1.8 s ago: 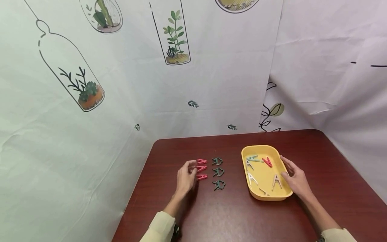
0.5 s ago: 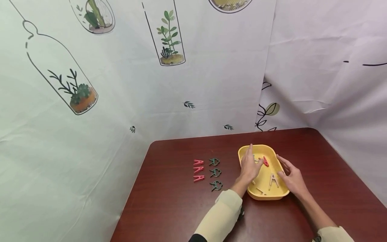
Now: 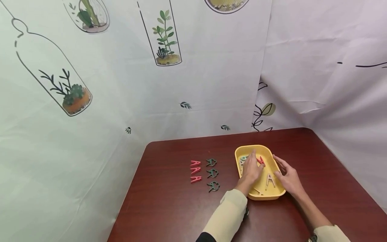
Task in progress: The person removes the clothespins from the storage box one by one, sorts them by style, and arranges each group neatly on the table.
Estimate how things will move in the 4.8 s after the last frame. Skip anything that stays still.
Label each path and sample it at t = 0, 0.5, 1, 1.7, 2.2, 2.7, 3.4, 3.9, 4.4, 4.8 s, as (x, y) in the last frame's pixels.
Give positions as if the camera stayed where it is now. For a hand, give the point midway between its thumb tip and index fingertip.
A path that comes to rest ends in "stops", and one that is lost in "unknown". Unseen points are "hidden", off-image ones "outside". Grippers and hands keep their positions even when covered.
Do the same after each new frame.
red clothespin: (261, 161) (261, 161) (264, 166) (266, 164) (267, 162) (264, 158) (236, 151) (209, 160) (196, 174) (197, 183)
left hand: (259, 158) (258, 161) (260, 166) (265, 164) (266, 160) (262, 155) (232, 152) (205, 163) (190, 177) (191, 187)

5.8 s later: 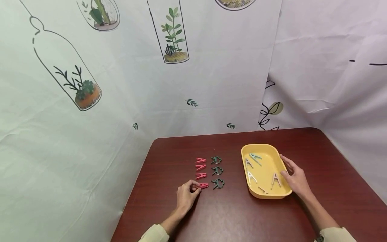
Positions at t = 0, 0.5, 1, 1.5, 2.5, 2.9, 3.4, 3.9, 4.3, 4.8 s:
left hand: (198, 190) (197, 192) (197, 174) (212, 154) (253, 157) (263, 164) (273, 172) (276, 179) (276, 184) (274, 184)

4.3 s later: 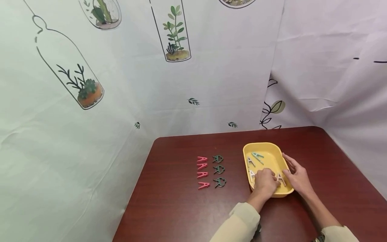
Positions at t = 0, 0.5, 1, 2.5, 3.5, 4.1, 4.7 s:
cream clothespin: (281, 179) (281, 179) (281, 176) (247, 149) (191, 149) (189, 155) (189, 155)
left hand: (278, 183) (276, 183) (275, 177) (241, 149) (184, 149) (183, 154) (181, 151)

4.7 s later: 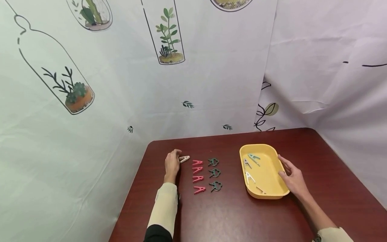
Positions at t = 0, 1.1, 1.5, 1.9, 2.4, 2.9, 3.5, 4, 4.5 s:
left hand: (176, 154) (181, 158) (180, 157) (179, 157) (178, 146) (196, 135) (232, 140) (247, 148) (253, 156)

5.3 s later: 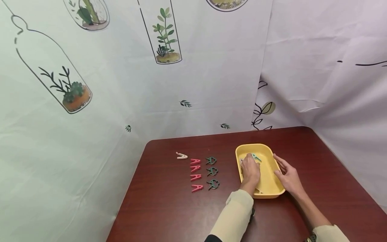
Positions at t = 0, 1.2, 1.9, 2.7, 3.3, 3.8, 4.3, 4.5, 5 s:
mint green clothespin: (256, 157) (264, 161) (265, 152) (234, 142) (201, 148) (184, 160) (183, 166) stops
left hand: (255, 160) (258, 161) (257, 151) (226, 140) (192, 147) (175, 159) stops

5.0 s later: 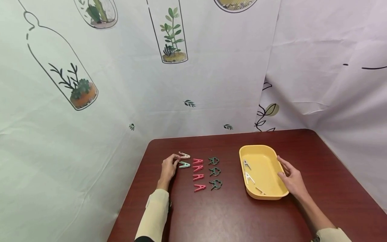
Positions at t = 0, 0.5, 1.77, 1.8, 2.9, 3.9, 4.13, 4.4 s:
gray clothespin: (247, 165) (247, 165) hidden hidden hidden (263, 169) (264, 170) (266, 171)
left hand: (176, 160) (172, 151) (241, 147) (242, 148) (249, 163) (258, 169) (259, 171) (260, 172)

